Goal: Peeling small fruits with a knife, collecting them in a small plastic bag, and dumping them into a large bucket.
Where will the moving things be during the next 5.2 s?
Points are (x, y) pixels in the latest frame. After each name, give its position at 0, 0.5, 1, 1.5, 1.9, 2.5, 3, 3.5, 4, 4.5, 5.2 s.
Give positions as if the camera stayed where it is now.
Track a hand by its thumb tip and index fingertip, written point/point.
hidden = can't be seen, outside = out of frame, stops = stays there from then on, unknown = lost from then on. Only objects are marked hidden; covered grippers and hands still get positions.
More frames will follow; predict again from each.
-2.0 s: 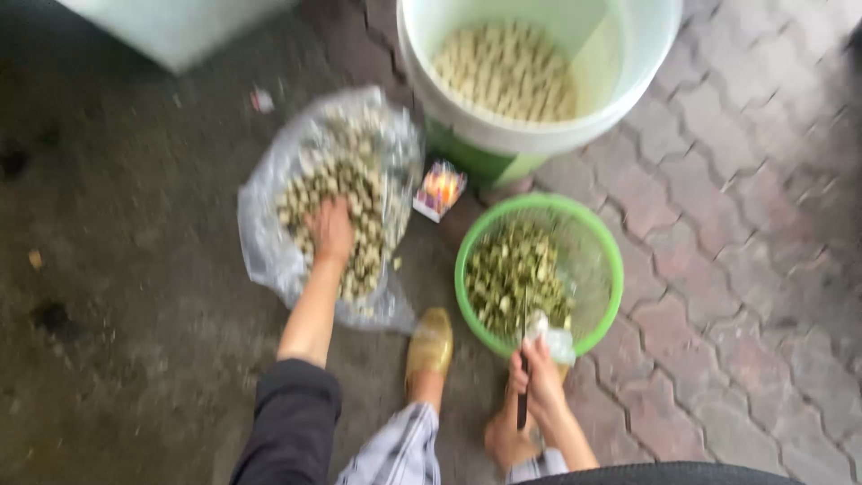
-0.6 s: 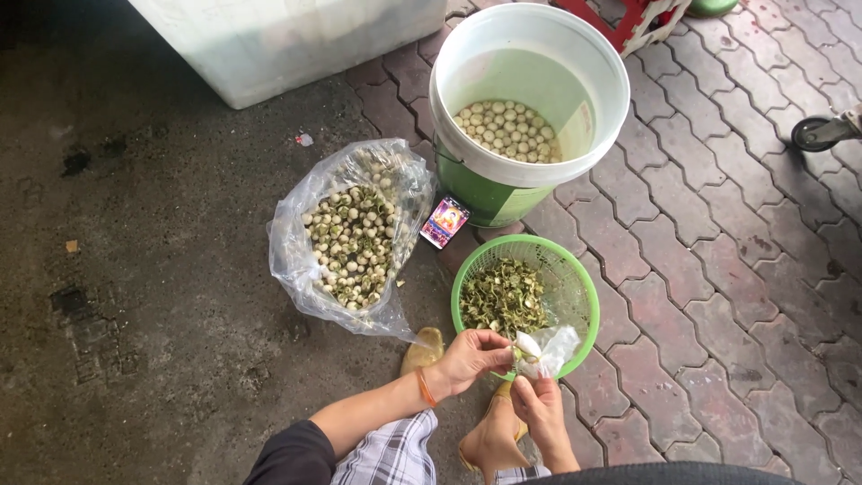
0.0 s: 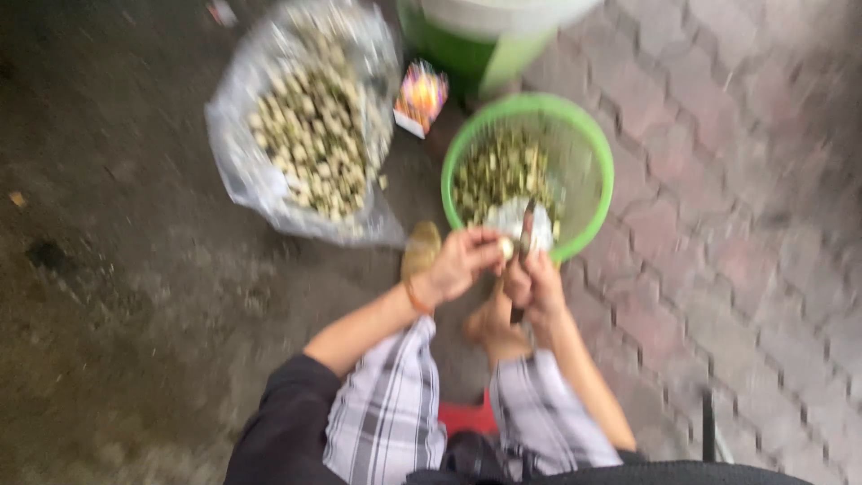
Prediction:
dark-handled knife: (523, 259) (521, 277) (519, 267) (522, 257) (517, 283) (524, 263) (505, 252) (495, 266) (497, 257) (497, 254) (520, 256)
handful of small round white fruits: (504, 248) (503, 235) (420, 195) (461, 191) (498, 232) hidden hidden (415, 182) (482, 238) (473, 241) (491, 242)
left hand: (506, 247)/(507, 237) (504, 243)/(505, 221) (427, 197)/(426, 178) (460, 196)/(463, 182) (490, 236)/(500, 216) (384, 185)/(383, 180) (303, 168)/(305, 161) (413, 185)/(419, 170) (477, 244)/(481, 227) (489, 249)/(491, 237) (500, 249)/(502, 236)
right hand: (529, 250)/(519, 257) (524, 265)/(525, 234) (516, 249)/(510, 279) (521, 248)/(518, 265) (512, 277)/(500, 259) (527, 256)/(519, 285) (503, 242)/(502, 250) (492, 247)/(487, 237) (493, 261)/(488, 260) (497, 264)/(497, 239) (522, 252)/(517, 251)

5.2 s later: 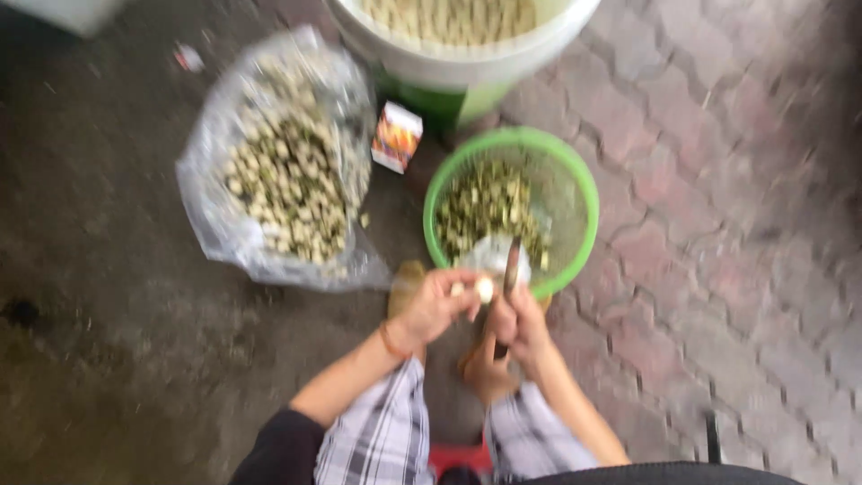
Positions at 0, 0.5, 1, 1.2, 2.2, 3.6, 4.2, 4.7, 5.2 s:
dark-handled knife: (508, 294) (494, 312) (502, 297) (499, 292) (474, 310) (521, 291) (502, 287) (472, 312) (474, 317)
handful of small round white fruits: (475, 288) (475, 277) hidden hidden (452, 287) hidden (281, 229) (460, 287) (455, 302)
left hand: (485, 295)/(486, 281) (469, 275)/(474, 266) (314, 199)/(319, 197) (316, 191)/(308, 194) (465, 294)/(466, 277) (318, 216)/(312, 205) (292, 218)/(278, 215) (465, 298)/(469, 275) (474, 305)/(473, 285)
right hand: (510, 290)/(505, 289) (493, 309)/(486, 309) (505, 290)/(492, 283) (495, 298)/(486, 291) (471, 318)/(472, 339) (532, 277)/(524, 289) (507, 279)/(495, 262) (469, 313)/(468, 340) (479, 313)/(485, 308)

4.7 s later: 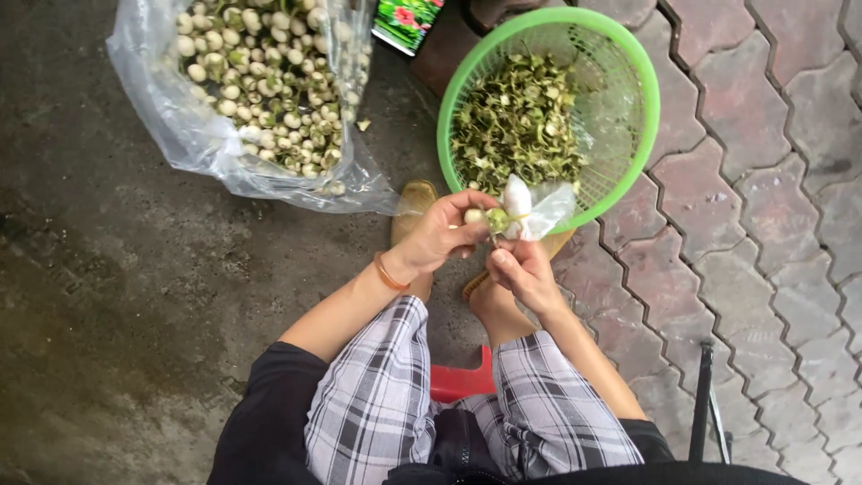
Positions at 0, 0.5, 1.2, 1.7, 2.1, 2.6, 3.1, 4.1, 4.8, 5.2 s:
dark-handled knife: (496, 247) (498, 254) (518, 251) (521, 255) (526, 258) (540, 225) (520, 229) (518, 246) (546, 254) (551, 243)
handful of small round white fruits: (483, 217) (480, 241) (491, 226) (495, 219) (488, 216) (454, 219) hidden hidden hidden (317, 153)
left hand: (489, 231)/(494, 203) (504, 248)/(502, 221) (498, 224)/(501, 211) (507, 225)/(510, 205) (507, 226)/(513, 190) (461, 198)/(464, 199) (336, 115)/(327, 109) (327, 108)/(318, 101) (304, 140)/(307, 138) (314, 143)/(321, 130)
right hand: (492, 249)/(488, 276) (505, 250)/(511, 245) (520, 253)/(504, 257) (523, 248)/(510, 273) (532, 249)/(518, 234) (509, 251)/(517, 257) (526, 213)/(522, 228) (516, 212)/(513, 219) (549, 226)/(537, 250) (552, 227)/(546, 230)

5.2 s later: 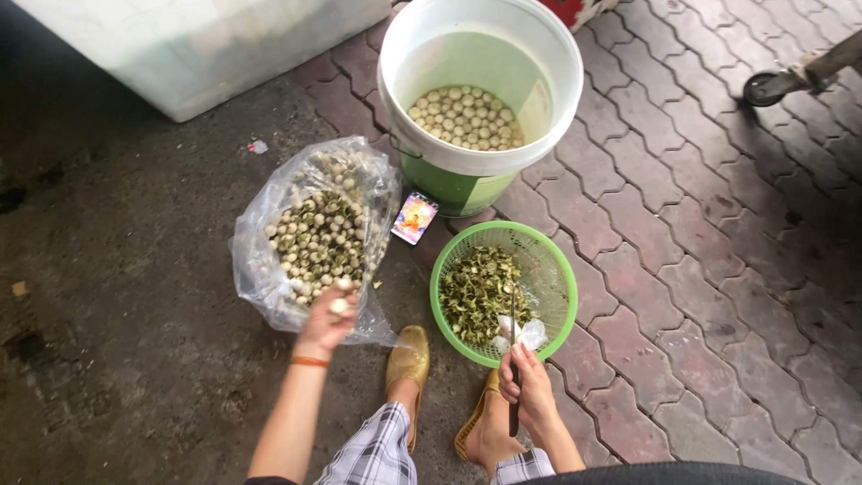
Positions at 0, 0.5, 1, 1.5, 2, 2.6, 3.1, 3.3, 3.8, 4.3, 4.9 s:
dark-handled knife: (513, 360) (516, 361) (513, 367) (496, 372) (484, 361) (491, 361) (508, 372) (500, 384) (511, 345) (499, 354) (492, 376)
handful of small round white fruits: (341, 296) (463, 333) (465, 328) (469, 344) (463, 346) (470, 349) (471, 344) (466, 341) (326, 280) (306, 288) (460, 349)
left hand: (341, 288)/(346, 283) (471, 334)/(476, 314) (477, 323)/(479, 314) (487, 336)/(489, 327) (479, 339)/(480, 329) (487, 343)/(486, 337) (485, 345)/(485, 328) (479, 339)/(482, 323) (347, 277)/(343, 271) (325, 282)/(321, 279) (471, 343)/(476, 335)
right hand: (512, 346)/(508, 350) (516, 350)/(506, 329) (513, 351)/(510, 366) (498, 364)/(490, 348) (486, 363)/(489, 373) (492, 364)/(490, 358) (508, 363)/(502, 343) (502, 369)/(491, 361) (519, 336)/(513, 346) (503, 344)/(491, 343) (483, 362)/(476, 361)

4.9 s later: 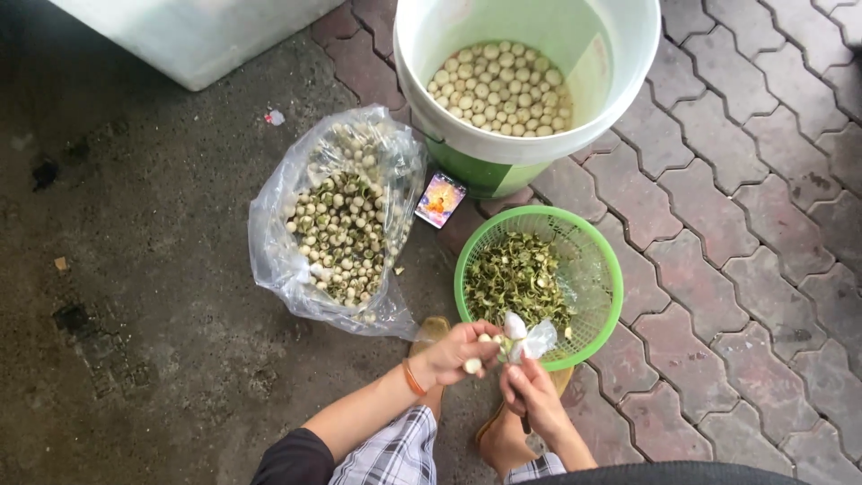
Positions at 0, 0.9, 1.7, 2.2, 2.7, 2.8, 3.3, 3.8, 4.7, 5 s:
dark-handled knife: (517, 384) (513, 357) (525, 371) (537, 388) (537, 386) (527, 387) (539, 370) (542, 375) (533, 360) (533, 369)
handful of small round white fruits: (483, 352) (485, 362) (491, 363) (484, 352) (496, 359) (496, 367) (469, 332) outside hidden hidden
left hand: (496, 346)/(502, 337) (504, 356)/(507, 347) (506, 354)/(517, 346) (501, 347)/(499, 336) (508, 345)/(516, 342) (508, 347)/(514, 353) (471, 313)/(487, 313) (542, 35)/outside (316, 252)/(317, 238) (325, 263)/(338, 249)
right hand: (508, 368)/(501, 365) (509, 366)/(504, 358) (526, 361)/(519, 330) (531, 361)/(526, 356) (534, 373)/(526, 387) (524, 382)/(511, 375) (538, 365)/(527, 336) (542, 360)/(534, 352) (533, 343)/(529, 368) (534, 352)/(528, 382)

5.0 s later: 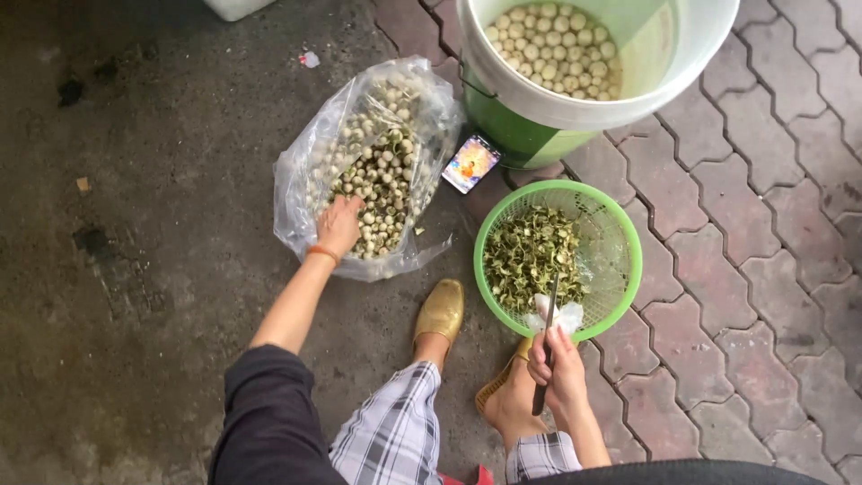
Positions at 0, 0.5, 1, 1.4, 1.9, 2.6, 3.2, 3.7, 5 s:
dark-handled knife: (547, 345) (537, 340) (531, 346) (528, 339) (528, 338) (526, 346) (539, 346) (552, 327) (533, 347)
small round white fruit: hidden (424, 239) (524, 309) (525, 312) (514, 315) (518, 321) (536, 331) (525, 312) hidden
left hand: (347, 219)/(361, 206) (432, 229)/(432, 225) (521, 313)/(522, 302) (518, 313)/(522, 306) (515, 324)/(513, 325) (516, 320)/(514, 313) (534, 336)/(536, 326) (525, 317)/(526, 306) (356, 201)/(352, 192)
right hand: (550, 329)/(540, 356) (537, 327)/(530, 320) (530, 336)/(521, 338) (525, 339)/(516, 327) (522, 342)/(522, 327) (524, 343)/(517, 316) (538, 338)/(532, 344) (552, 323)/(549, 335) (533, 321)/(528, 350)

